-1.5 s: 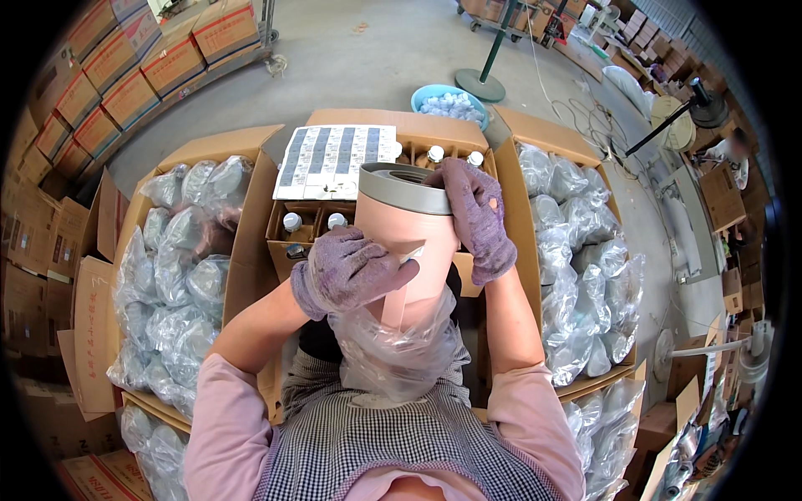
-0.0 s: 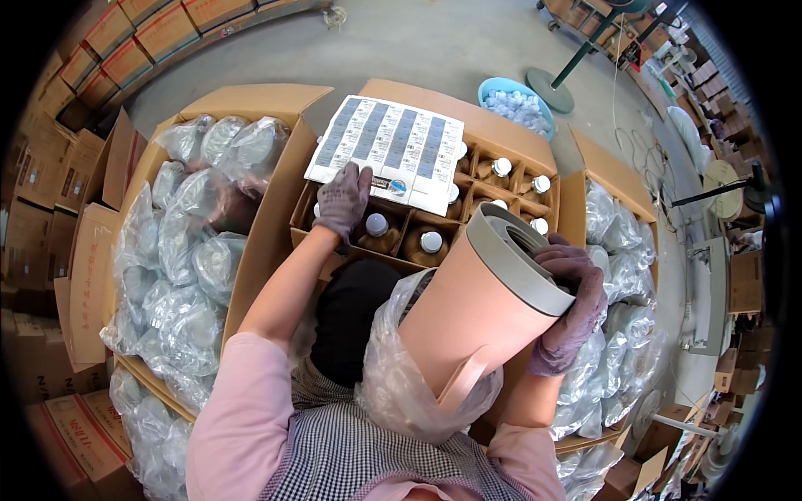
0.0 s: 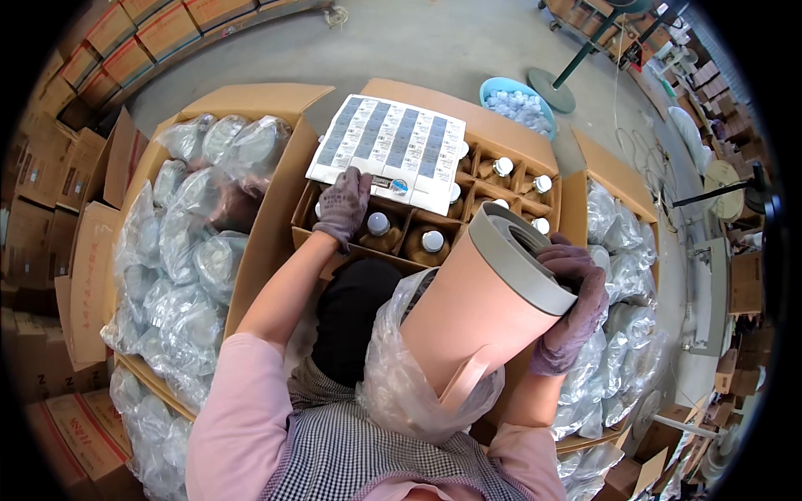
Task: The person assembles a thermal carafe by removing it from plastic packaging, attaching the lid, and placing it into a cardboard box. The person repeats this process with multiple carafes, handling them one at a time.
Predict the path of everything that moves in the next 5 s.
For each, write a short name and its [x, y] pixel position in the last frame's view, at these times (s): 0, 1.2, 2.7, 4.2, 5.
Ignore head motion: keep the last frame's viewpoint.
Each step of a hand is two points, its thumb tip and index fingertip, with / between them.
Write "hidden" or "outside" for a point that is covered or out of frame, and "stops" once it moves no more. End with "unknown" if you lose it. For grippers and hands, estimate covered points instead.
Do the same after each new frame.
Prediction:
pink carafe body: [469, 319] [471, 304] [471, 304] [430, 269] [433, 275]
gray round screw-on lid: [524, 257] [510, 222] [510, 222] [452, 177] [454, 182]
clear plastic bag: [414, 388] [399, 371] [399, 371] [406, 366] [408, 368]
small yellowish knife: hidden [390, 150] [420, 166] hidden hidden
white and gray label sticker: hidden hidden [355, 162] [463, 247] [463, 252]
left hand: [374, 177]/[360, 178] [340, 171]/[345, 149] [336, 166]/[333, 155] [436, 234]/[435, 225] [442, 244]/[434, 230]
right hand: [584, 268]/[551, 265] [402, 158]/[404, 140] [356, 175]/[359, 158] [494, 193]/[474, 184] [484, 266]/[472, 193]

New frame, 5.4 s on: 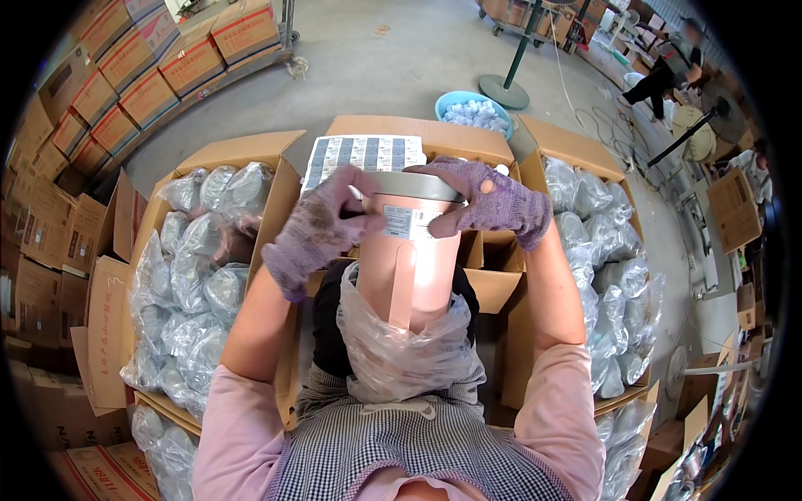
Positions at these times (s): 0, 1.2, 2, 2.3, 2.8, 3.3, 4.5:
pink carafe body: [407, 263] [399, 299] [419, 253] stops
gray round screw-on lid: [414, 185] [403, 193] [384, 199] [404, 143] [421, 170] [417, 169] [356, 153]
clear plastic bag: [407, 354] [389, 377] [393, 356] [390, 370] stops
silver glass vacuum liner: hidden hidden [518, 202] [518, 202] [518, 202] [518, 202] [498, 215]
left hand: [373, 215]/[361, 193] [352, 211]/[372, 191] [333, 164]/[380, 120] [393, 150]/[405, 136] [414, 184]/[408, 148] [421, 188]/[423, 149] [372, 161]/[375, 142]
right hand: [438, 233]/[411, 174] [451, 188]/[435, 177] [495, 163]/[489, 121] [477, 97]/[462, 103] [444, 158]/[446, 134] [438, 158]/[452, 137] [496, 216]/[503, 200]

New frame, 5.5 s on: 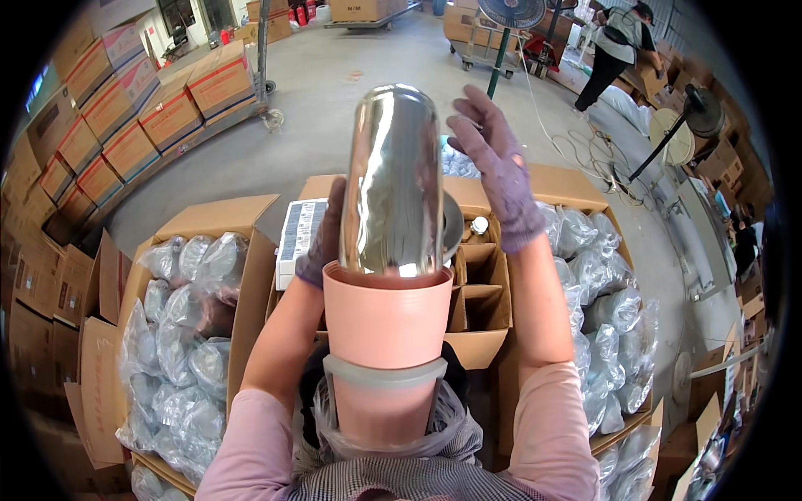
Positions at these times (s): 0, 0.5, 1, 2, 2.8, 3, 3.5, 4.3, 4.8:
pink carafe body: [386, 351] [372, 368] [377, 384] [383, 395] [365, 405] [368, 406] [372, 401] [385, 392] [392, 410]
gray round screw-on lid: [449, 225] [361, 245] [360, 265] [366, 280] [357, 280] [365, 285] [325, 263] [329, 220] [349, 212]
clear plastic bag: [395, 445] [380, 451] [379, 454] [388, 454] [375, 457] [374, 459] [381, 456] stops
silver glass vacuum liner: [392, 182] [384, 285] [384, 317] [380, 335] [360, 332] [371, 343] [373, 357] hidden hidden
left hand: [336, 176]/[400, 180] [347, 290]/[374, 256] [343, 313]/[364, 284] [382, 343]/[368, 301] [347, 320]/[372, 308] [350, 319]/[374, 311] [323, 284]/[325, 258] [298, 253]/[290, 211] [315, 237]/[314, 201]
right hand: [447, 150]/[446, 111] [409, 300]/[385, 255] [405, 340]/[373, 293] [379, 357]/[385, 320] [394, 346]/[368, 329] [402, 350]/[375, 340] [382, 356]/[373, 341] [377, 317]/[390, 298] [386, 325]/[366, 312]

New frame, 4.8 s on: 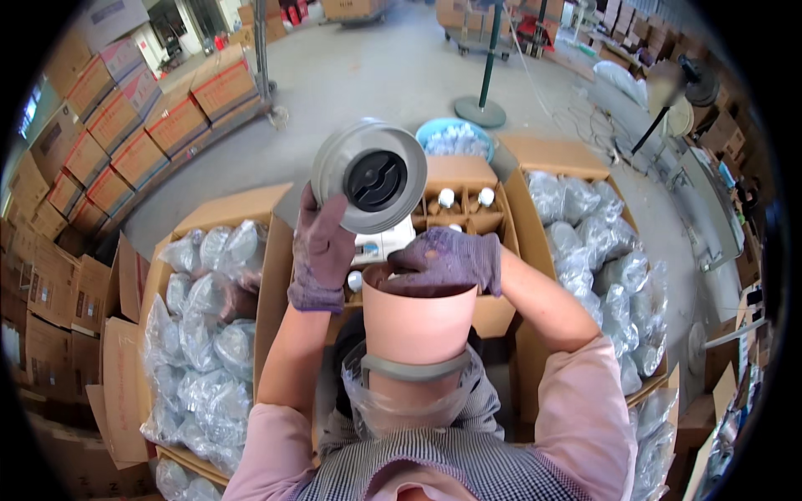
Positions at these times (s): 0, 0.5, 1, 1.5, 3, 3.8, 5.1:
pink carafe body: [417, 344] [414, 332] [414, 332] [414, 332] [411, 333] [405, 322] [435, 391]
gray round screw-on lid: [368, 177] [408, 148] [400, 144] [404, 227] [415, 255] [405, 246] [465, 327]
clear plastic bag: [411, 411] [411, 411] [411, 411] [411, 411] [411, 411] [411, 411] [399, 440]
left hand: [339, 199]/[336, 170] [417, 207]/[390, 131] [408, 203]/[365, 120] [364, 224]/[379, 201] [363, 244]/[378, 213] [364, 235]/[383, 242] [422, 336]/[411, 304]
right hand: [407, 280]/[387, 268] [374, 178]/[382, 123] [377, 158]/[374, 132] [474, 170]/[445, 183] [439, 243]/[426, 206] [459, 251]/[421, 196] [455, 330]/[466, 307]

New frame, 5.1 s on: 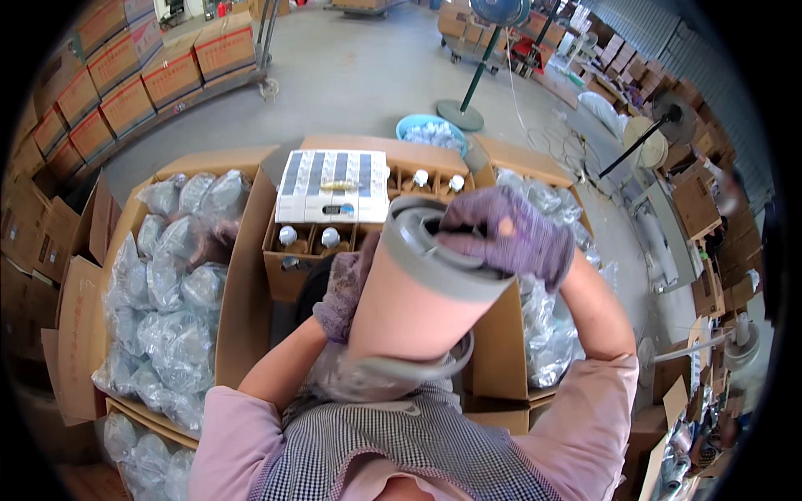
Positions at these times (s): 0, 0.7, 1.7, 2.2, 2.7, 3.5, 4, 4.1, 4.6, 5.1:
pink carafe body: [414, 313] [413, 295] [375, 287] [396, 295] [428, 301] [546, 229] [547, 257] [546, 260] [529, 270] [528, 285]
gray round screw-on lid: [447, 247] [444, 221] [400, 194] [441, 203] [486, 238] hidden hidden hidden hidden hidden
clear plastic bag: [370, 378] [359, 371] [377, 276] [402, 273] [434, 271] [540, 215] [543, 257] [544, 259] [527, 273] [527, 286]
left hand: [397, 278]/[391, 247] [371, 288]/[374, 255] [345, 160]/[349, 149] [385, 147]/[390, 119] [355, 309]/[348, 299] [561, 221]/[565, 214] [525, 292]/[528, 288] [525, 297]/[527, 292] [512, 315]/[512, 312] [504, 318]/[504, 316]
right hand: [440, 245]/[448, 233] [463, 222]/[438, 208] [454, 202]/[438, 148] [432, 168]/[418, 149] [532, 214]/[522, 200] [535, 282]/[538, 284] [526, 310]/[518, 300] [556, 305]/[548, 299] [581, 266]/[583, 263] [564, 255]/[573, 260]

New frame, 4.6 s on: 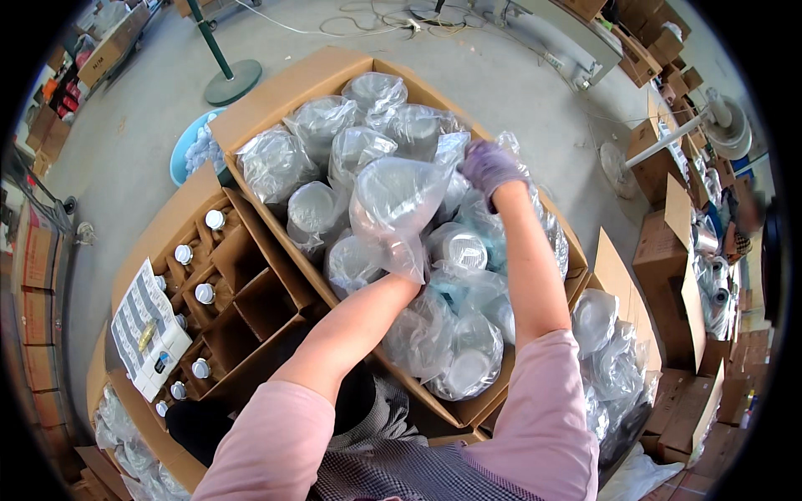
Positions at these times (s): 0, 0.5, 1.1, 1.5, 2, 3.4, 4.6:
pink carafe body: [399, 207] [412, 223] [410, 208] [410, 208] [410, 208] hidden hidden
clear plastic bag: [399, 210] [412, 223] [407, 215] [407, 215] [407, 215] hidden hidden
beige carafe: hidden hidden [456, 176] [456, 173] [463, 168] [219, 408] [196, 441]
clear plastic bag: hidden hidden [456, 176] [456, 173] [463, 168] [231, 423] [218, 485]
left hand: [412, 280]/[412, 272] [406, 287]/[407, 280] [342, 360]/[354, 338] [290, 385]/[293, 368] [297, 390]/[299, 374] [223, 465]/[200, 433] [154, 311]/[152, 307]
right hand: [458, 166]/[462, 156] [429, 159]/[450, 151] [463, 160]/[462, 157] [486, 173]/[488, 169] [476, 203]/[483, 194] [161, 334]/[152, 309] [129, 399]/[137, 381]

